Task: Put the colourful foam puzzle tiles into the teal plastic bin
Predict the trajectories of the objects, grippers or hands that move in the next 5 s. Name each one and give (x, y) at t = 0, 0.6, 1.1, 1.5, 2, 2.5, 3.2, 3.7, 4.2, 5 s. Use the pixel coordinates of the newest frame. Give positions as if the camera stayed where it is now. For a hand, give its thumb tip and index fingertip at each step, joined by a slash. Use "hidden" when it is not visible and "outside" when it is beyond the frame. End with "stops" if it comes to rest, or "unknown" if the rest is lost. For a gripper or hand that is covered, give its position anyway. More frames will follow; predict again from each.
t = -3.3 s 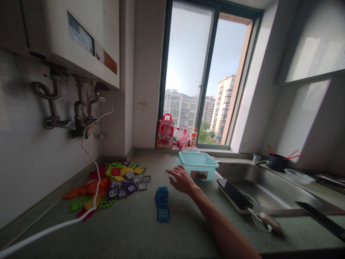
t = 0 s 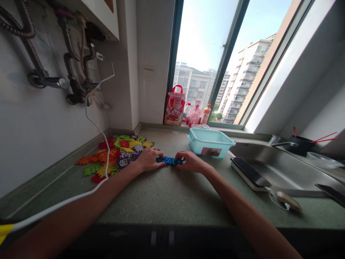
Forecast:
stack of blue puzzle tiles: (170, 161) (167, 161) (173, 161) (170, 163) (177, 155) (212, 137) hidden hidden hidden hidden
stack of purple puzzle tiles: (126, 159) (126, 159) (126, 159) (126, 159) (126, 159) (126, 159) (126, 159) (126, 159) (126, 159) (138, 173)
left hand: (166, 164)/(164, 160) (162, 165)/(160, 160) (167, 167)/(167, 161) (164, 167)/(167, 155) (159, 155)/(166, 150) (164, 163)/(167, 164) (164, 163)/(167, 163) (141, 142)/(144, 141) (115, 177)/(119, 165) (132, 165)/(134, 155)
right hand: (179, 166)/(176, 162) (173, 166)/(172, 160) (180, 158)/(179, 154) (168, 171)/(169, 162) (177, 159)/(176, 155) (207, 137)/(212, 136) (192, 142)/(190, 140) (171, 163)/(176, 166) (167, 168)/(161, 164) (146, 171)/(143, 163)

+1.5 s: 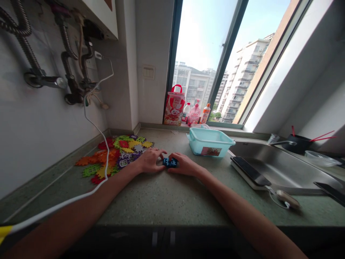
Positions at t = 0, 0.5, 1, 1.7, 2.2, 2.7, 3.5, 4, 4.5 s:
stack of blue puzzle tiles: (170, 163) (177, 155) (211, 136) hidden hidden hidden hidden hidden hidden
stack of purple puzzle tiles: (126, 160) (126, 160) (126, 160) (126, 160) (126, 160) (126, 160) (139, 174) (148, 170) (177, 164)
left hand: (164, 167)/(167, 155) (159, 155)/(165, 150) (164, 163)/(167, 164) (164, 164)/(167, 163) (140, 142)/(143, 141) (115, 178)/(119, 166) (132, 165)/(134, 156) (118, 158)/(121, 154) (137, 155)/(136, 150)
right hand: (168, 171)/(169, 162) (177, 159)/(176, 155) (207, 136)/(211, 135) (191, 141)/(190, 140) (171, 163)/(176, 166) (167, 168)/(161, 164) (146, 172)/(143, 163) (149, 171)/(146, 164) (180, 164)/(172, 163)

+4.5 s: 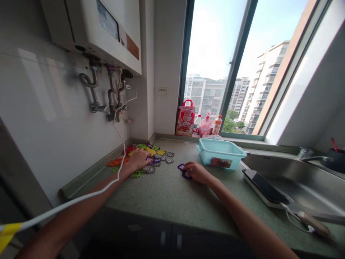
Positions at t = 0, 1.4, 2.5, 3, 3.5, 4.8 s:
stack of purple puzzle tiles: (184, 170) (189, 171) (191, 170) (192, 173) (181, 171) (185, 172)
left hand: (152, 160)/(151, 157) (170, 153)/(174, 150) (153, 157)/(155, 154) unknown
right hand: (189, 172)/(181, 171) (186, 170)/(187, 170) (193, 173)/(188, 167) (194, 178)/(191, 173) (180, 177)/(178, 171) (186, 177)/(183, 172)

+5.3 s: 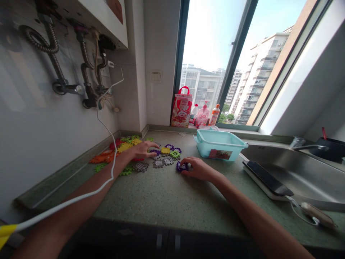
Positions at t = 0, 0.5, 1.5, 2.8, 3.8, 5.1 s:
stack of purple puzzle tiles: (183, 167) (182, 164) (224, 132) hidden hidden hidden
pair of purple puzzle tiles: (173, 148) (173, 148) (173, 148) (173, 148) (169, 148) (183, 168)
left hand: (156, 155)/(159, 149) (156, 152)/(155, 151) (155, 157)/(156, 149) (201, 134)/(195, 131) (164, 155)/(163, 151) (175, 174)/(178, 159)
right hand: (183, 173)/(180, 167) (183, 169)/(180, 164) (221, 135)/(223, 131) (220, 139)/(215, 134) (171, 152)/(169, 148) (185, 173)/(181, 169)

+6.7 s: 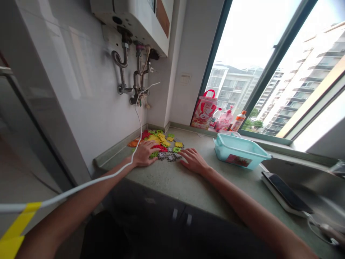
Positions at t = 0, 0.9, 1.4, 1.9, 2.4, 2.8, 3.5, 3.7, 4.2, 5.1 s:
stack of grey puzzle tiles: (176, 156) (188, 164) (191, 164) (190, 164) (198, 164) (201, 165) (209, 162) (212, 159) (205, 166) (200, 156)
small bunch of grey puzzle tiles: hidden hidden hidden hidden hidden hidden (179, 146) (180, 144) (182, 152) (188, 150)
grey puzzle tile: hidden (172, 164) (172, 164) (172, 164) (172, 164) (178, 173) (184, 171) stops
left hand: (157, 158)/(161, 150) (180, 146)/(180, 145) (178, 145)/(181, 142) (179, 142)/(175, 140) (185, 149)/(185, 148) (184, 168)/(185, 159) (180, 148)/(180, 147) (181, 147)/(181, 144) (185, 157)/(186, 153) (192, 154)/(192, 150)
right hand: (183, 163)/(179, 156) (192, 164)/(189, 161) (195, 160)/(191, 157) (195, 161)/(191, 159) (200, 165)/(201, 162) (202, 163)/(200, 163) (210, 165)/(206, 160) (211, 161)/(209, 155) (202, 171)/(204, 167) (201, 160)/(200, 154)

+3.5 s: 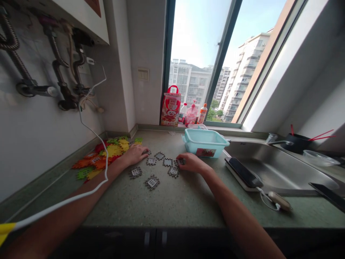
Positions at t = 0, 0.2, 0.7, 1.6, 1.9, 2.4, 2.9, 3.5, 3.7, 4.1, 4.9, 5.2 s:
stack of grey puzzle tiles: (180, 163) (181, 158) (175, 169) (169, 159) (170, 161) (174, 153) (167, 162) (165, 163) (167, 160) (203, 132) hidden hidden
small bunch of grey puzzle tiles: (147, 153) (147, 150) (149, 159) (157, 155) (156, 155) (160, 162) hidden hidden hidden hidden hidden hidden
pile of multicoloured puzzle tiles: (105, 155) (105, 155) (105, 155) (105, 155) (105, 155) (105, 155) (105, 155) (105, 155) (105, 155) (105, 155) (105, 155) (113, 156)
left hand: (148, 155)/(148, 153) (148, 153)/(148, 149) (152, 165)/(155, 159) (161, 158)/(161, 154) (159, 158)/(159, 154) (161, 166)/(163, 160) (161, 168)/(163, 153) (161, 169)/(163, 152) (157, 160)/(159, 147) (125, 183)/(127, 176) (111, 135)/(114, 134) (115, 139)/(116, 138)
right hand: (180, 165)/(176, 161) (181, 161)/(178, 155) (172, 176)/(174, 170) (170, 163)/(168, 156) (169, 166)/(167, 160) (174, 158)/(172, 152) (164, 168)/(163, 160) (165, 169)/(162, 160) (168, 165)/(164, 157) (202, 135)/(205, 128) (151, 138)/(147, 136) (129, 138)/(127, 137)

